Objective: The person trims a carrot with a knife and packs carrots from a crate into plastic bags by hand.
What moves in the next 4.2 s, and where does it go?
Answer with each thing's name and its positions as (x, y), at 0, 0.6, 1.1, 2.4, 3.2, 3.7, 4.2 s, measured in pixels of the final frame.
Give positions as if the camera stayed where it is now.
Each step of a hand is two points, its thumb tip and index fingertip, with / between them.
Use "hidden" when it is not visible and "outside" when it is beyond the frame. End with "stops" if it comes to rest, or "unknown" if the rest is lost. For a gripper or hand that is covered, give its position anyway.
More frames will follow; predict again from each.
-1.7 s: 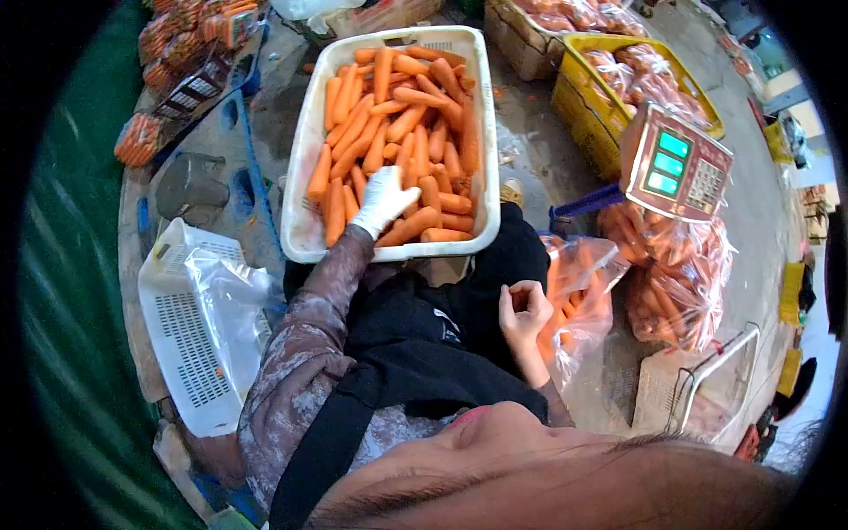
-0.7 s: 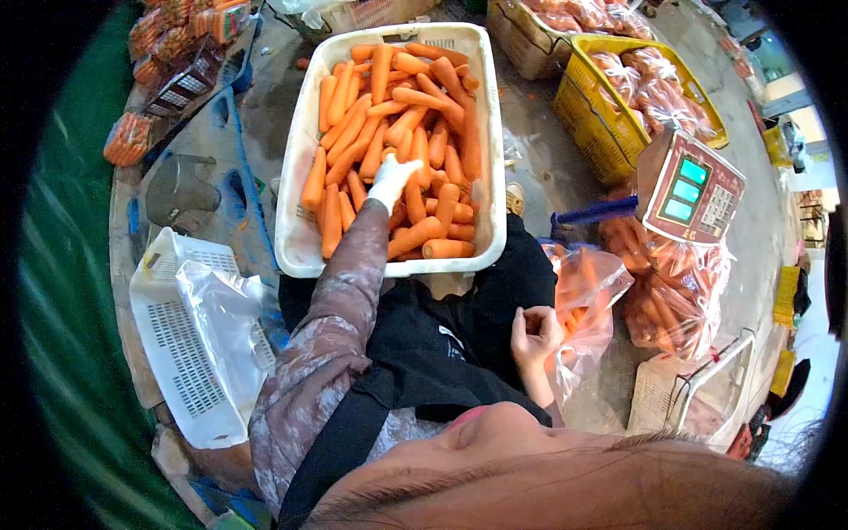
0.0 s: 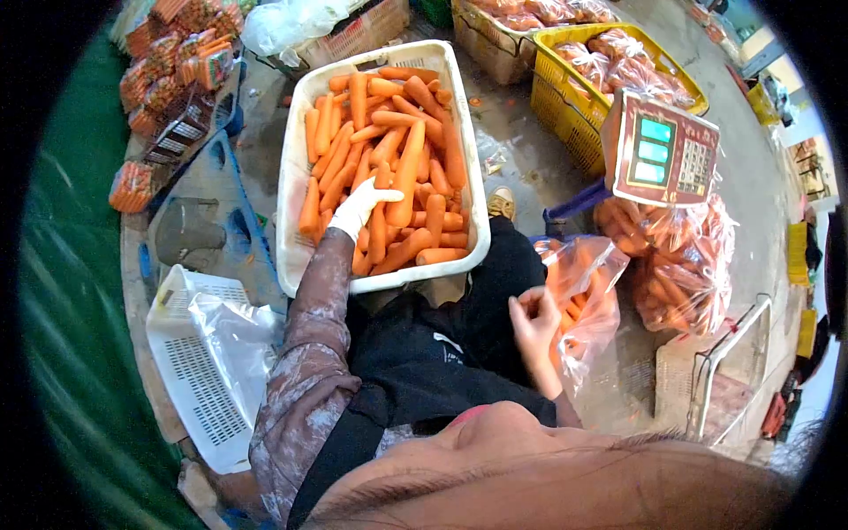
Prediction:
filled clear plastic bag of carrots: (580, 294) (580, 294) (589, 312) (604, 331) (596, 299) (593, 301) (581, 300)
pair of long carrots: (395, 188) (601, 331) (574, 326) hidden hidden hidden hidden
left hand: (404, 194)/(400, 175) (566, 356)/(578, 312) (601, 245)/(609, 255) (612, 318)/(627, 323) (608, 369)/(597, 371) (619, 348)/(636, 326) (598, 376)/(627, 368)
right hand: (512, 296)/(523, 302) (620, 322)/(616, 280) (595, 318)/(584, 303) (675, 350)/(673, 351) (617, 323)/(619, 317) (623, 332)/(619, 345) (583, 355)/(584, 337)

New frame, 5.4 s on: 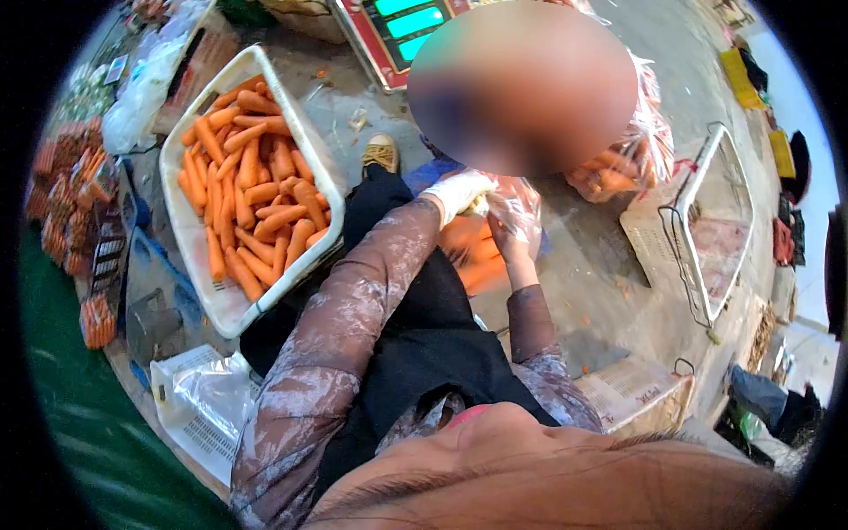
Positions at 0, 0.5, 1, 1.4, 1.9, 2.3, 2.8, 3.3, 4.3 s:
filled clear plastic bag of carrots: (488, 236) (488, 232) (488, 234) (481, 221) (496, 219) (503, 224) (492, 229) (500, 214) (650, 68)
left hand: (490, 190)/(490, 198) (487, 170)/(489, 191) (503, 173)/(498, 197) (498, 143)/(490, 166) (486, 144)/(489, 155) (516, 244)/(523, 231) (484, 188)/(474, 180) (505, 225)/(523, 191) (284, 207)/(284, 207)
right hand: (490, 211)/(491, 195) (485, 224)/(488, 225) (519, 229)/(521, 225) (536, 233)/(538, 237) (526, 270)/(518, 269) (529, 228)/(498, 215) (511, 259)/(516, 255) (478, 217)/(476, 222) (675, 60)/(678, 63)

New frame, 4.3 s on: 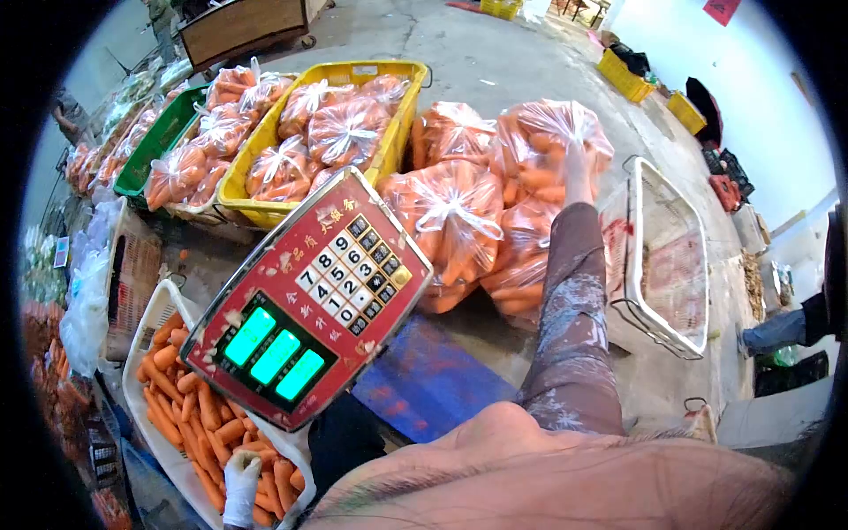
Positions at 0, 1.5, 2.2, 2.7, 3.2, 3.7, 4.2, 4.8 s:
filled clear plastic bag of carrots: (549, 152) hidden hidden (538, 207) stops
clear plastic bag: hidden outside outside (250, 484) outside outside outside outside
left hand: (257, 462)/(257, 461) outside outside outside outside/(269, 529) outside outside outside

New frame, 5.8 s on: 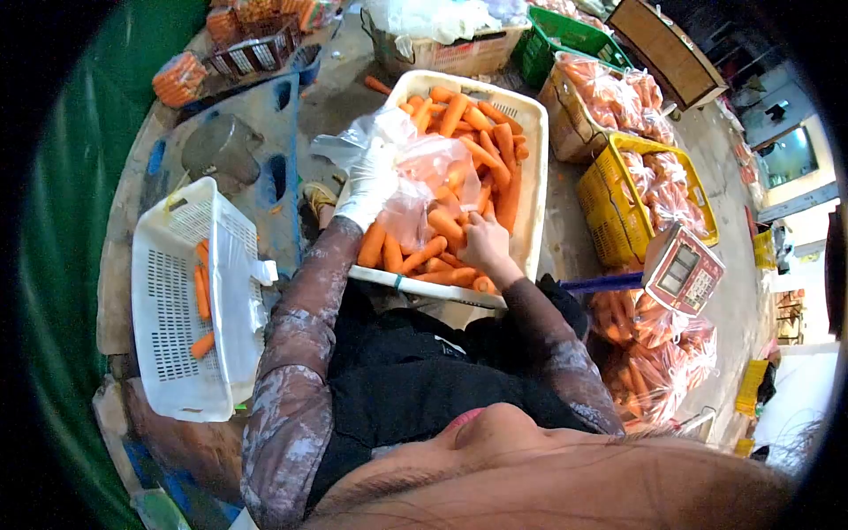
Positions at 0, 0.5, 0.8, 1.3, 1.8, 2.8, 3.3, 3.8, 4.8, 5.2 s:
clear plastic bag: (404, 166) (445, 141) (429, 145) (486, 159) (460, 141) (421, 151) (418, 160) (450, 156) (441, 168) (436, 168)
handful of carrots: (450, 228) (474, 217) (497, 185) (499, 222) (470, 143) hidden hidden hidden hidden hidden
left hand: (394, 163)/(393, 155) (380, 163)/(391, 160) (477, 228)/(484, 223) (367, 209)/(374, 209) (376, 144)/(396, 134) (351, 182)/(370, 164) (352, 179)/(376, 161) (358, 183)/(376, 166) (363, 196)/(399, 186) (373, 194)/(403, 186)
right hand: (463, 246)/(469, 236) (474, 220)/(482, 204) (488, 200)/(500, 191) (551, 164)/(544, 165) (478, 168)/(487, 161) (442, 220)/(433, 197) (459, 257)/(461, 241) (449, 273)/(456, 257) (453, 272)/(447, 267) (443, 277)/(440, 274)

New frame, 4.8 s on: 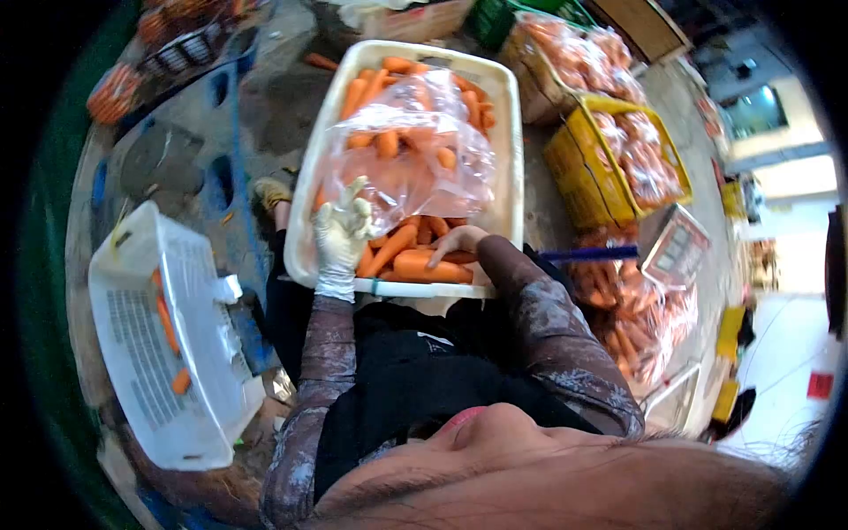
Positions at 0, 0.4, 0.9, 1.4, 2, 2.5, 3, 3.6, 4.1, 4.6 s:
clear plastic bag: (411, 156) (405, 157) (398, 153) (413, 133) (390, 155) (383, 148) (379, 142) (375, 142) (387, 136) (393, 139)
pair of thick carrots: (432, 265) (427, 268) (450, 262) (416, 163) hidden hidden hidden hidden hidden hidden
pair of large carrots: hidden hidden hidden hidden hidden hidden (344, 239) (344, 239) (355, 237) (402, 237)
left hand: (324, 202)/(363, 181) (336, 196)/(368, 181) (323, 197)/(346, 175) (344, 194)/(355, 161) (319, 184)/(340, 167) (315, 191)/(338, 172) (230, 172)/(299, 136) (247, 125)/(306, 105) (263, 136)/(313, 114) (288, 175)/(328, 149)
right hand: (432, 263)/(422, 255) (421, 269)/(416, 262) (444, 258)/(431, 251) (422, 153)/(411, 157) (392, 227)/(398, 219) (407, 207)/(411, 197) (417, 88)/(422, 84) (350, 242)/(382, 210) (352, 240)/(362, 233) (424, 233)/(393, 237)

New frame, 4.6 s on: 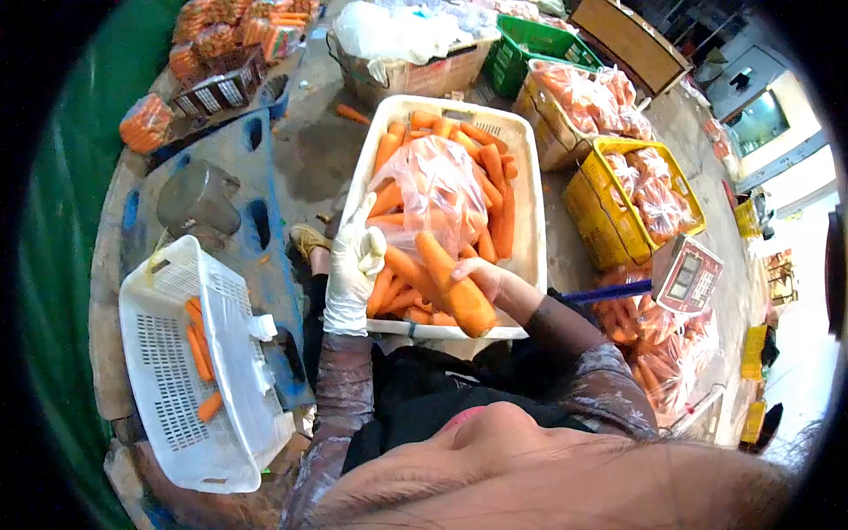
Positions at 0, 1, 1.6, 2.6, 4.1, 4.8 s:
clear plastic bag: (431, 192) (435, 188) (484, 280) (426, 220) (410, 202) (401, 222)
handful of carrots: hidden hidden hidden (489, 165) (496, 169) (431, 264)
left hand: (337, 222)/(370, 199) (275, 195)/(345, 184) (240, 238)/(358, 191) (433, 213)/(404, 163) (404, 228)/(392, 184) (384, 213)/(372, 169)
right hand: (458, 278)/(429, 283) (483, 158)/(484, 145) (594, 183)/(596, 182) (463, 194)/(481, 168) (487, 167)/(504, 150) (457, 291)/(433, 276)

